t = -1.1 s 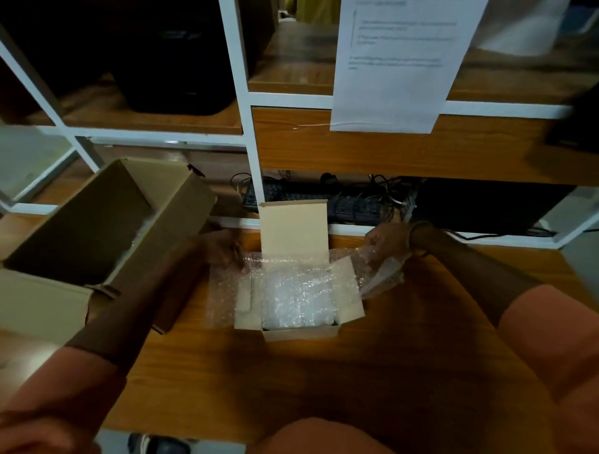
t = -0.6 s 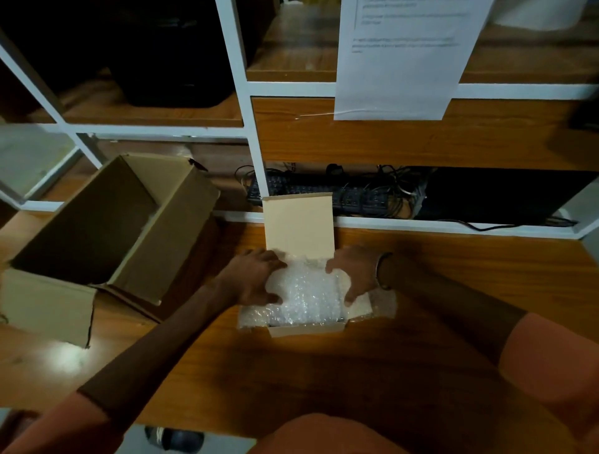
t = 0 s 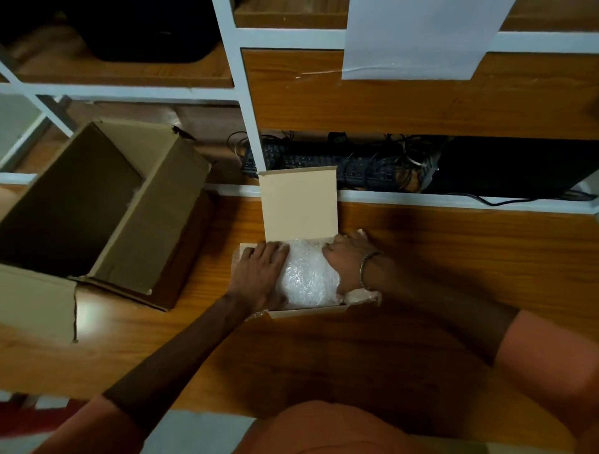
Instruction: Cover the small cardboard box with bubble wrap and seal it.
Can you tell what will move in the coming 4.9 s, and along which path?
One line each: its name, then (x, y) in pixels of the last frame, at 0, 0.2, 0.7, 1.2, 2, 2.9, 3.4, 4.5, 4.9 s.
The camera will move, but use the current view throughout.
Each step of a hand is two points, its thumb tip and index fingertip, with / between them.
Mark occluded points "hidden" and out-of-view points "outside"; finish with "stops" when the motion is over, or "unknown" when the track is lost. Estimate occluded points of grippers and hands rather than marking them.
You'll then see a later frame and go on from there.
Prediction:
left hand: (290, 303)/(282, 246) (288, 304)/(282, 248) (290, 296)/(282, 247) (264, 264)/(230, 250) (307, 268)/(274, 235) (290, 295)/(291, 242) (289, 300)/(296, 247) (262, 274)/(246, 257) (282, 281)/(289, 272)
right hand: (338, 298)/(333, 254) (337, 284)/(333, 259) (342, 276)/(329, 250) (338, 256)/(366, 232) (329, 254)/(330, 235) (335, 290)/(313, 247) (325, 283)/(311, 245) (340, 259)/(341, 252) (325, 273)/(327, 261)

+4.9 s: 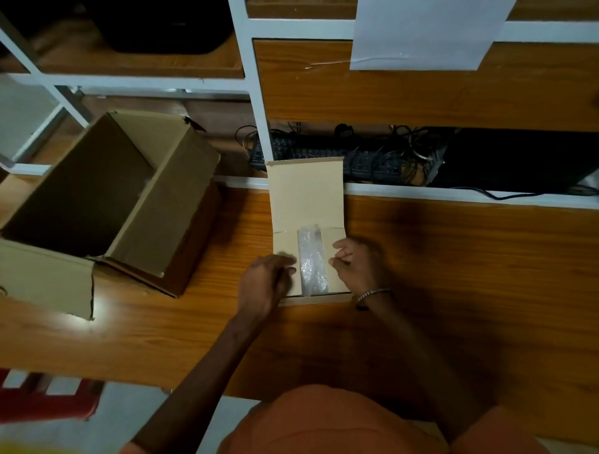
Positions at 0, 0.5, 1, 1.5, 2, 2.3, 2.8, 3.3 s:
small tan cardboard box: (312, 255) (311, 252) (314, 265) (315, 265) (314, 262) (313, 262) (312, 259) (305, 207)
left hand: (289, 268)/(295, 259) (296, 266)/(259, 239) (267, 258)/(268, 253) (294, 287)/(295, 257) (288, 289)/(294, 260) (285, 292)/(294, 265) (287, 291)/(295, 264) (271, 230)/(286, 201)
right hand: (330, 261)/(333, 250) (323, 244)/(340, 200) (348, 257)/(329, 237) (353, 254)/(331, 242) (331, 289)/(323, 252) (330, 285)/(322, 254) (330, 292)/(324, 257) (316, 230)/(307, 199)

